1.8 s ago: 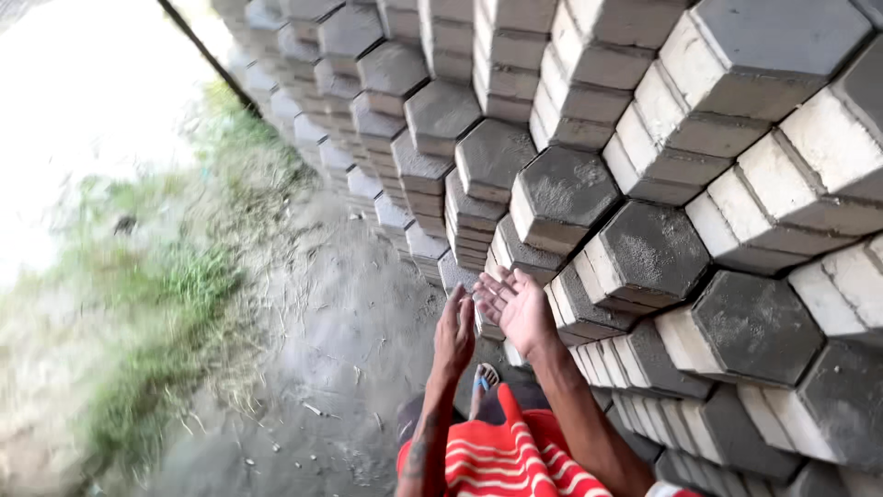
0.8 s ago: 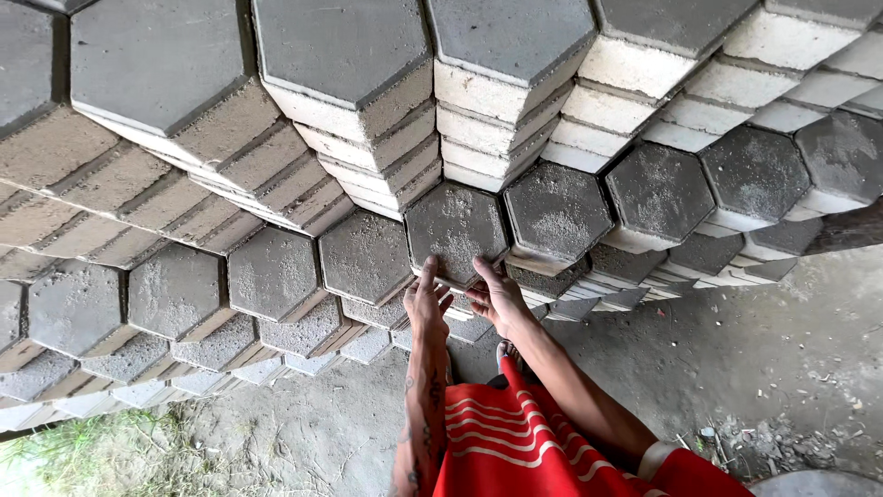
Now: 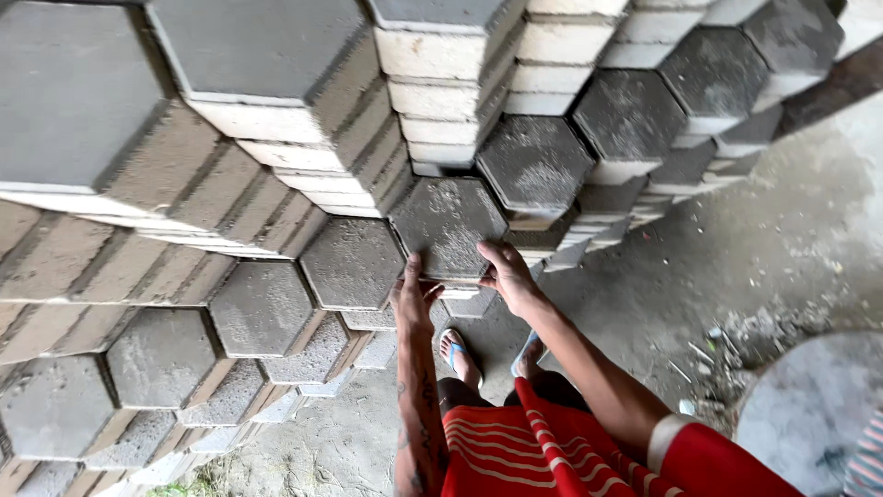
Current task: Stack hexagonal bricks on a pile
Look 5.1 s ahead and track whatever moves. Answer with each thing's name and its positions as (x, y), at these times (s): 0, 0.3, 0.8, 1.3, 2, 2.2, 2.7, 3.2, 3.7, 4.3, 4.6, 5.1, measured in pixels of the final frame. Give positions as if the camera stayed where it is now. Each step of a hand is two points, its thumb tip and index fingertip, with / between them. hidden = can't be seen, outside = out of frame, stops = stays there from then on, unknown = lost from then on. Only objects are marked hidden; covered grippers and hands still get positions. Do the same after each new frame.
gray hexagonal concrete brick: (448, 228) (508, 296) (651, 382) (752, 480) (780, 483) (785, 496) (840, 476) outside outside outside outside outside
left hand: (415, 256)/(423, 270) (465, 297)/(443, 307) (682, 403)/(603, 360) outside/(698, 435) outside outside/(824, 463) (859, 475)/(876, 432) outside outside outside outside outside
right hand: (480, 246)/(488, 250) (542, 312)/(526, 308) (711, 397)/(691, 390) (757, 447)/(718, 441) outside/(789, 494) outside outside outside outside outside outside outside

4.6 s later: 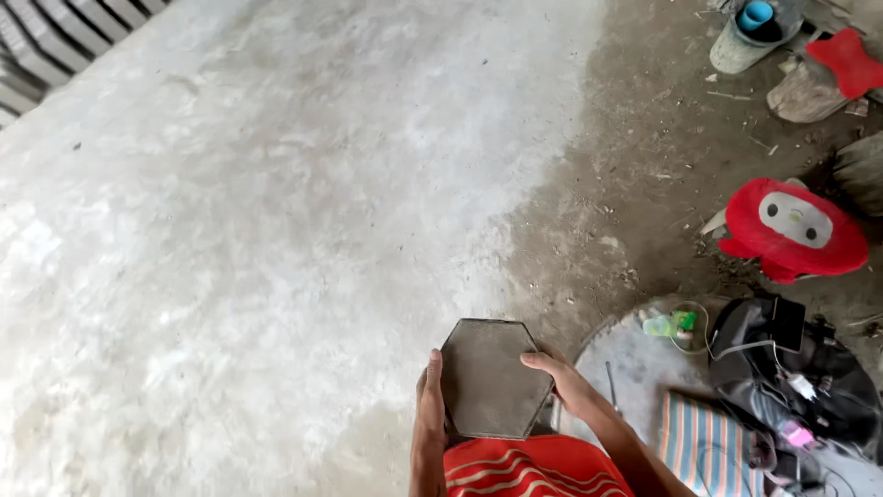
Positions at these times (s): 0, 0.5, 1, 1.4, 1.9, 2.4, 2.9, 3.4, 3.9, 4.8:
gray hexagonal concrete brick: (491, 378) (461, 170) outside outside outside outside outside outside outside outside
left hand: (436, 356)/(436, 358) (417, 117)/(420, 156) outside outside outside outside outside outside outside outside
right hand: (518, 359)/(518, 340) (491, 155)/(496, 167) outside/(485, 0) outside outside outside outside outside outside outside

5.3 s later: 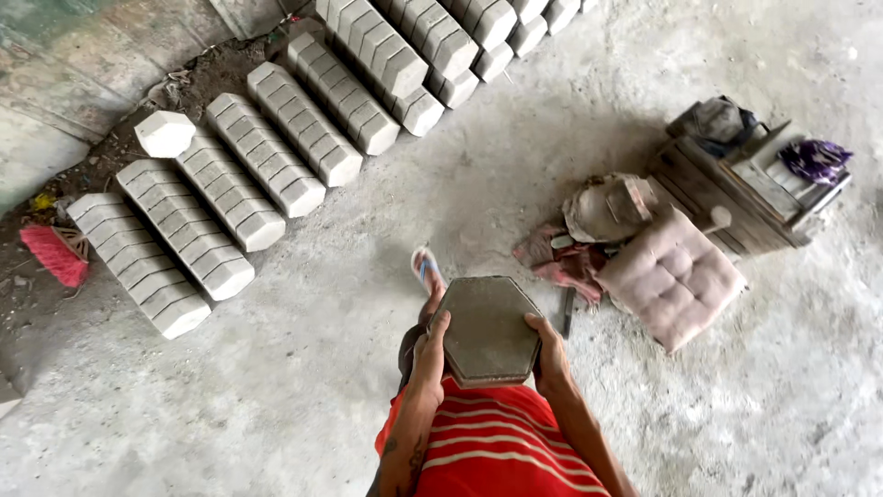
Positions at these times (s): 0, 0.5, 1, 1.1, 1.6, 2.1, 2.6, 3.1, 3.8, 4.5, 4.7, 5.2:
gray hexagonal concrete brick: (488, 329) (469, 135) (458, 56) (457, 58) (438, 107) (430, 114) (424, 100) (417, 86) stops
left hand: (450, 295)/(444, 323) (420, 77)/(420, 125) (413, 3)/(413, 65) (418, 15)/(416, 54) (411, 84)/(415, 110) (400, 90)/(409, 113) (390, 81)/(401, 104) (412, 64)/(377, 83) (406, 58)/(379, 81) (409, 67)/(388, 93) (409, 70)/(393, 101) (397, 90)/(395, 113)
right hand: (525, 315)/(520, 317) (499, 95)/(498, 107) (464, 3)/(475, 30) (462, 10)/(472, 36) (438, 70)/(448, 89) (430, 85)/(443, 102) (424, 62)/(436, 80) (409, 61)/(423, 65) (410, 61)/(430, 69) (409, 58)/(426, 73) (412, 55)/(435, 68) (430, 30)/(438, 47)

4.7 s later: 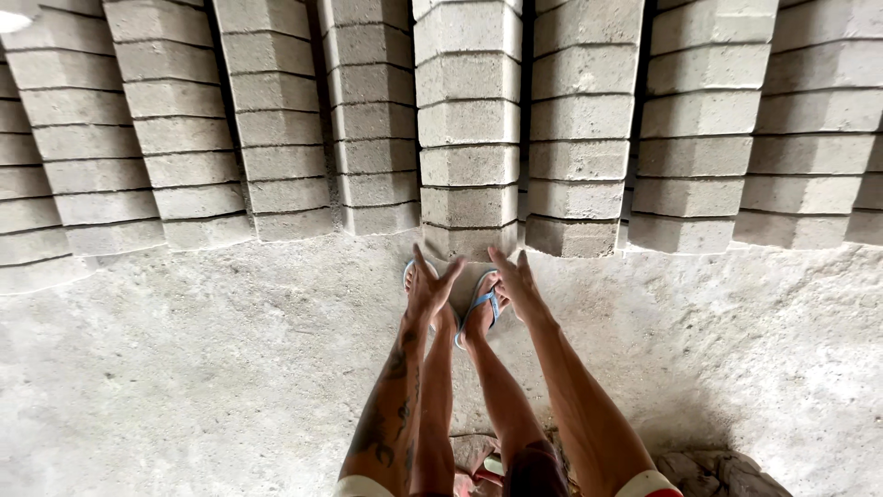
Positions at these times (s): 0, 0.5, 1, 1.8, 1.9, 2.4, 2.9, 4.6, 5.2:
left hand: (464, 255)/(415, 247) (376, 370)/(362, 359) outside outside outside outside outside outside outside
right hand: (487, 243)/(520, 252) (519, 352)/(519, 344) outside/(459, 482) outside outside outside outside outside outside

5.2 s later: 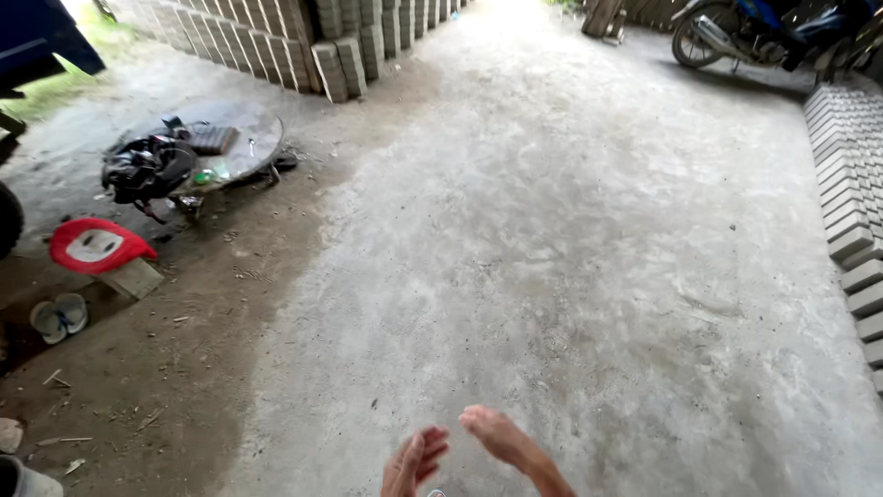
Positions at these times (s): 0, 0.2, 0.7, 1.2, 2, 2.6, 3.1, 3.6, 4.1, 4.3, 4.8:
left hand: (417, 440)/(448, 433) (409, 348)/(414, 342) (382, 165)/(388, 171) (319, 90)/(329, 95) (303, 7)/(307, 10) outside outside outside outside outside outside
right hand: (463, 418)/(458, 420) (471, 330)/(457, 341) (411, 155)/(402, 165) (353, 81)/(347, 91) outside outside outside outside outside outside outside

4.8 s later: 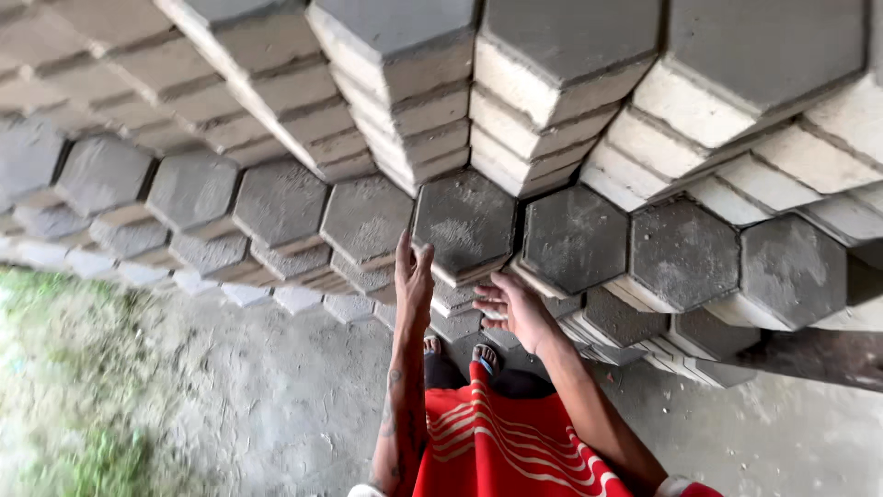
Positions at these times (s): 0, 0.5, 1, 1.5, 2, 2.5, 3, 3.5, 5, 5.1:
gray hexagonal concrete brick: (464, 224) (470, 240) (469, 276) (559, 395) outside outside outside outside hidden hidden
left hand: (429, 244)/(405, 232) (457, 271)/(417, 264) (440, 267)/(431, 274) (577, 424)/(542, 375) outside outside outside outside unknown
right hand: (491, 273)/(487, 275) (488, 262)/(483, 278) (493, 304)/(498, 313) (572, 444)/(530, 447) outside outside outside outside unknown

